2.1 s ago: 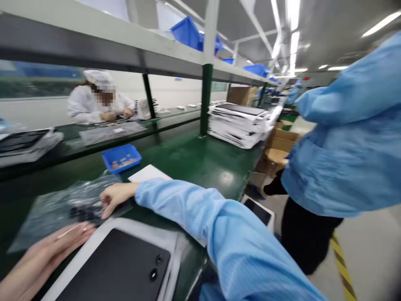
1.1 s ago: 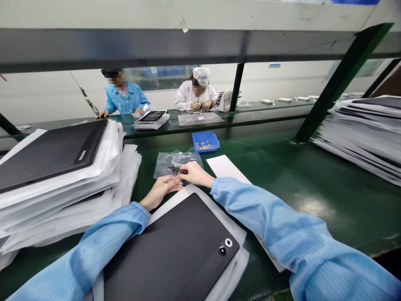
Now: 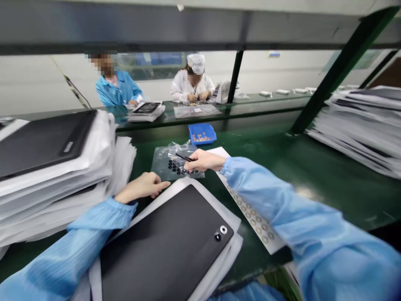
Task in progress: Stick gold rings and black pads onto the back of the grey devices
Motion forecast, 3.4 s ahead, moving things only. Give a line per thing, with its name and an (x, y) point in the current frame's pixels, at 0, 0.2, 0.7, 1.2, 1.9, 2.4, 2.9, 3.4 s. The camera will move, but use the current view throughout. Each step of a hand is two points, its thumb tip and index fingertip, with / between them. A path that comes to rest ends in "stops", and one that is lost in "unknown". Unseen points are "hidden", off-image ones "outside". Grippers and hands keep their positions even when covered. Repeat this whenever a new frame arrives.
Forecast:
black tweezers: (184, 157) (215, 199) (230, 212) (229, 217) (243, 201) (237, 203) (241, 206) (277, 190)
left hand: (173, 184)/(160, 190) (191, 210)/(179, 217) (205, 233)/(199, 241) (205, 233)/(199, 241) (200, 237)/(224, 234) (200, 238)/(225, 235) (196, 233)/(223, 232) (194, 235)/(224, 238)
right hand: (185, 170)/(192, 172) (214, 210)/(219, 215) (222, 223)/(228, 230) (223, 226)/(230, 230) (237, 194)/(237, 215) (231, 207)/(231, 207) (237, 212)/(232, 209) (270, 196)/(266, 193)

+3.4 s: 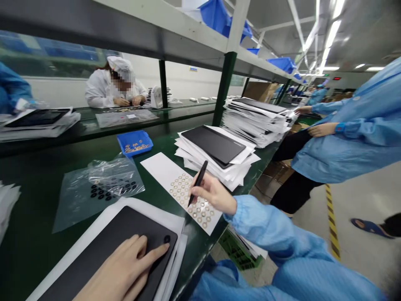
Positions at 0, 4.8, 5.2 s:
black tweezers: (198, 182) (152, 178) (189, 167)
right hand: (190, 191)/(194, 187) (133, 186)/(145, 189) (177, 155)/(181, 178)

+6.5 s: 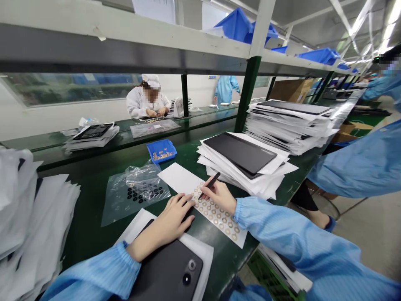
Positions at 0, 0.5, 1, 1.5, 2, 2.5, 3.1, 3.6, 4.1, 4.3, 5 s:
black tweezers: (210, 184) (206, 179) (200, 177) (207, 186) (207, 228) (209, 228) (209, 228) (216, 237) (216, 239) (218, 241) (162, 133)
gold ring: hidden hidden hidden (193, 215) (188, 263) (188, 261) (189, 262) (188, 261) (187, 260) (189, 262) (153, 157)
left hand: (189, 216)/(196, 206) (190, 215)/(199, 209) (191, 215)/(196, 204) (192, 213)/(197, 201) (167, 290)/(185, 272) (173, 297)/(193, 278) (174, 290)/(192, 278) (177, 291)/(192, 269) (182, 286)/(192, 265) (179, 286)/(190, 267) (184, 290)/(185, 270)
right hand: (197, 187)/(204, 188) (193, 181)/(201, 187) (188, 180)/(198, 185) (191, 193)/(201, 200) (194, 228)/(201, 241) (194, 228)/(202, 241) (193, 229)/(201, 243) (199, 240)/(200, 249) (201, 243)/(199, 250) (199, 246)/(199, 254) (149, 143)/(156, 145)

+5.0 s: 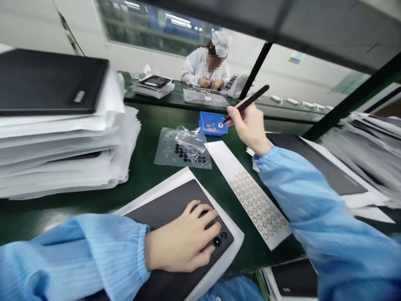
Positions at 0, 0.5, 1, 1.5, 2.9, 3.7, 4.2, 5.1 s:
black tweezers: (246, 103) (220, 108) (198, 159) (200, 153) (190, 162) (227, 196) (235, 220) (232, 219)
round black pad: hidden hidden hidden hidden hidden (219, 212) (222, 233) (223, 234)
left hand: (213, 248)/(215, 234) (213, 248)/(214, 234) (199, 186)/(196, 195) (182, 162)/(184, 164) (188, 163)/(187, 167) (202, 195)/(181, 203) (208, 229)/(199, 235) (209, 230)/(200, 235)
right hand: (228, 108)/(229, 113) (216, 118)/(215, 122) (191, 160)/(199, 161) (194, 156)/(202, 160) (188, 167)/(190, 168) (218, 207)/(222, 213) (224, 231)/(229, 236) (221, 229)/(231, 231)

